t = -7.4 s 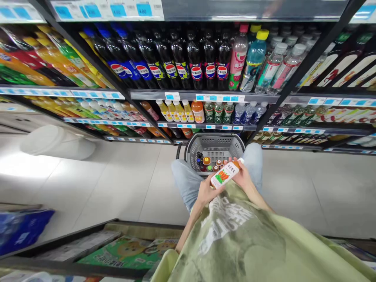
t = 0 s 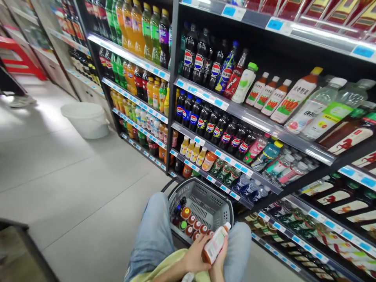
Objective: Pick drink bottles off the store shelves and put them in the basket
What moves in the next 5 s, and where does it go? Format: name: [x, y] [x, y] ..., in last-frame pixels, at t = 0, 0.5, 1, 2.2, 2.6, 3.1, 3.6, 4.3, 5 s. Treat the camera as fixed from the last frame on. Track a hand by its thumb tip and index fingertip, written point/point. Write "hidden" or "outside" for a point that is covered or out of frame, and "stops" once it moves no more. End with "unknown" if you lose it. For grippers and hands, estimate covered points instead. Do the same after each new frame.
small carrot juice bottle: [216, 243] [214, 241] [210, 247] [205, 247] [206, 247] [204, 246] [204, 248] [197, 240] [218, 229]

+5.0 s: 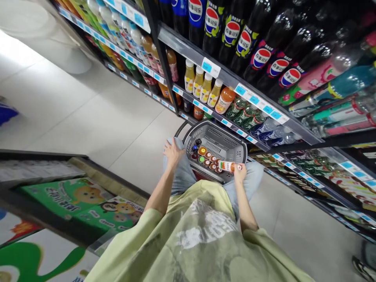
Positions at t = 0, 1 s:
left hand: [184, 149]/[174, 138] [180, 140]/[176, 139]
right hand: [234, 163]/[237, 165] [229, 162]/[230, 162]

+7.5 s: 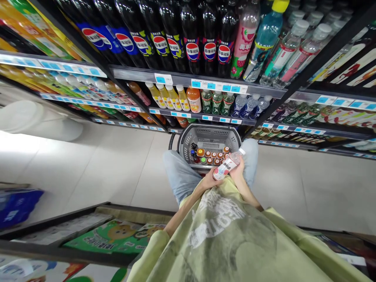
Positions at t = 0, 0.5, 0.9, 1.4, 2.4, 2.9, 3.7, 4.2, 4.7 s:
clear bottle with pink fruit label: [227, 165] [225, 168] [223, 166] [223, 168] [222, 168] [218, 167] [212, 145] [201, 141] [198, 140]
left hand: [223, 183]/[218, 169] [212, 172]/[217, 181] [218, 179]/[212, 168] unknown
right hand: [239, 155]/[231, 154] [238, 156]/[234, 155] [236, 155]/[234, 155] [235, 155]/[234, 157] [233, 155]/[233, 156] [228, 157]/[231, 159] [216, 142]/[220, 141] [203, 140]/[203, 138] [191, 141]/[193, 138]

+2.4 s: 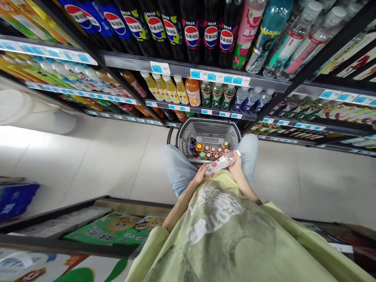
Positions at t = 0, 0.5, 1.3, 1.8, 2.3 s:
clear bottle with pink fruit label: [221, 163] [217, 162] [212, 140] [200, 136] [196, 134]
left hand: [210, 165]/[212, 166] [202, 158]/[208, 166] [171, 143]/[168, 145] stops
right hand: [232, 150]/[232, 152] [227, 153]/[231, 154] [215, 137]/[219, 136] [202, 135]/[202, 133] [190, 136]/[192, 132]

